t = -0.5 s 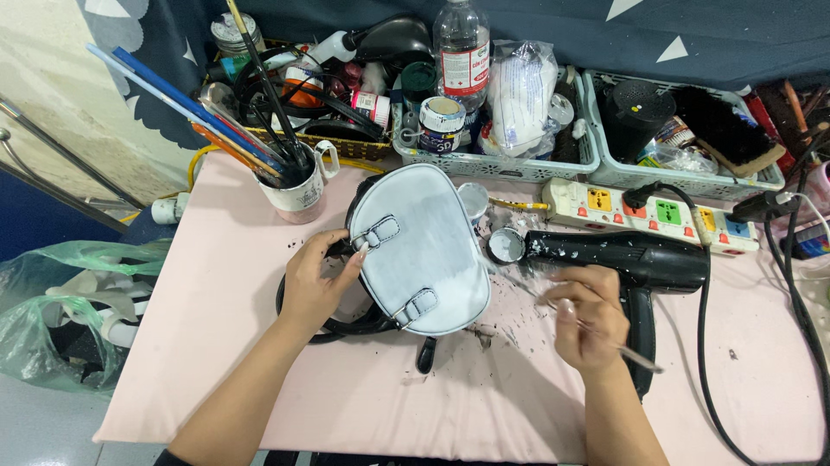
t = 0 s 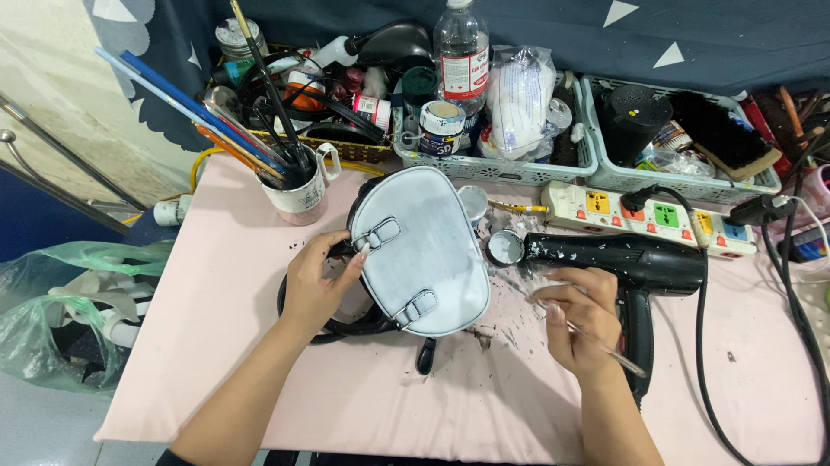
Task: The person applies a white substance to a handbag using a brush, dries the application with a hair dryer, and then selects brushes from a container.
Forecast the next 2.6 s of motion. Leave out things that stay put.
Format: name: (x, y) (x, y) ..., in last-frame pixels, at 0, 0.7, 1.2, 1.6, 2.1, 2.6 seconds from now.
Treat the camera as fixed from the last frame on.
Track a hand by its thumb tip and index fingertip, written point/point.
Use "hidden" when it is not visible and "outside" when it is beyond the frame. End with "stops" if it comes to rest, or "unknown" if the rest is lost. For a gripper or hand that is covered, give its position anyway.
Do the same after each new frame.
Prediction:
thin paintbrush: (575, 329) (581, 335) (577, 340) (581, 337) (582, 349) (568, 366)
right hand: (553, 297)/(564, 307) (559, 303)/(567, 311) (561, 306)/(566, 325) (563, 306)/(568, 321) (564, 319)/(571, 334) (554, 330)/(561, 347)

